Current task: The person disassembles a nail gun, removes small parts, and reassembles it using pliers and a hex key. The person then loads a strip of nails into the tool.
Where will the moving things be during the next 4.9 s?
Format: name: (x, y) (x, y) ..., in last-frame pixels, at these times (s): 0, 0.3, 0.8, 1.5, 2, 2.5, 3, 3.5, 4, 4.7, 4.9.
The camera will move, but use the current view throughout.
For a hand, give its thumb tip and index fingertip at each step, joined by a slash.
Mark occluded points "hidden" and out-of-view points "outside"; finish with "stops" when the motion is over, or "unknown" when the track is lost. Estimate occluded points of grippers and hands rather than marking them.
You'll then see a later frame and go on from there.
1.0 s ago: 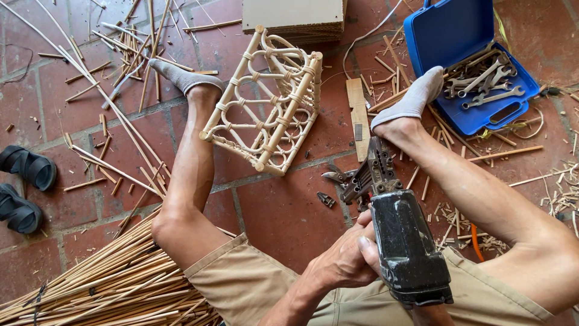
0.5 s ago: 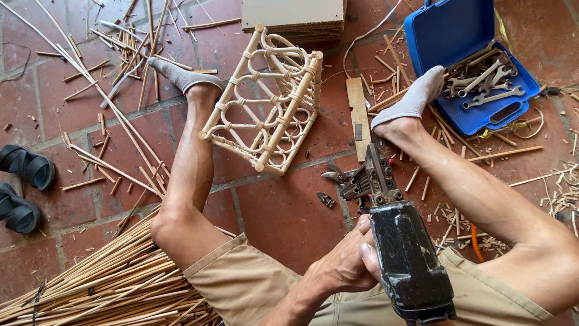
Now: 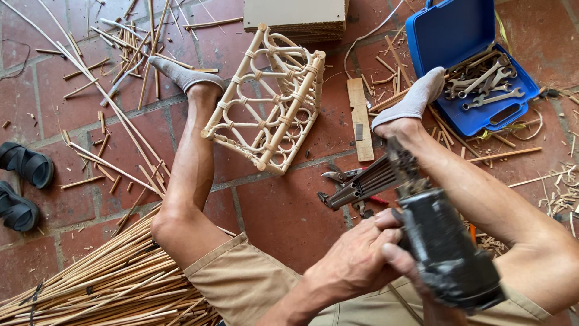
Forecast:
black pneumatic nail gun: (430, 231) (470, 229) (459, 221) (428, 220) (433, 228) (443, 238) (445, 240) (442, 238) (478, 247) (385, 256) (383, 254)
left hand: (409, 264)/(403, 245) (361, 202)/(357, 177) (363, 196)/(372, 187) (400, 178)/(408, 169) (337, 146)/(343, 143) (417, 262)/(423, 239) (439, 273)/(434, 251) (443, 264)/(439, 243) (395, 229)/(410, 215) (344, 197)/(365, 203) (341, 198)/(366, 203)
right hand: (397, 229)/(402, 192) (441, 264)/(422, 217) (454, 251)/(421, 222) (460, 243)/(423, 226) (473, 253)/(437, 235) (470, 255)/(440, 246) (471, 263)/(441, 254) (468, 260)/(440, 249) (482, 268)/(453, 249) (404, 119)/(388, 112) (402, 111)/(386, 105)

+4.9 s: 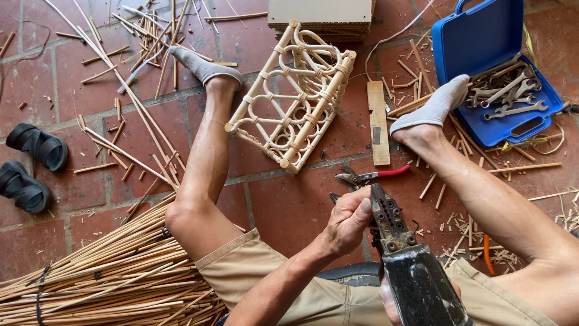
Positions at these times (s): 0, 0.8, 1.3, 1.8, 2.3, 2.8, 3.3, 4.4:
black pneumatic nail gun: (409, 264) (405, 264) (404, 266) (404, 264) (405, 265) (417, 267) outside outside
left hand: (368, 204)/(391, 211) (368, 205)/(389, 211) (367, 206)/(388, 211) (367, 206)/(388, 212) (369, 207)/(390, 212) (373, 209)/(394, 212) (414, 280)/(429, 269) outside
right hand: (438, 119)/(420, 112) (434, 102)/(416, 96) (431, 110)/(413, 104) (436, 101)/(416, 94) (437, 105)/(418, 98) (448, 156)/(427, 145) (457, 322)/(436, 307) outside

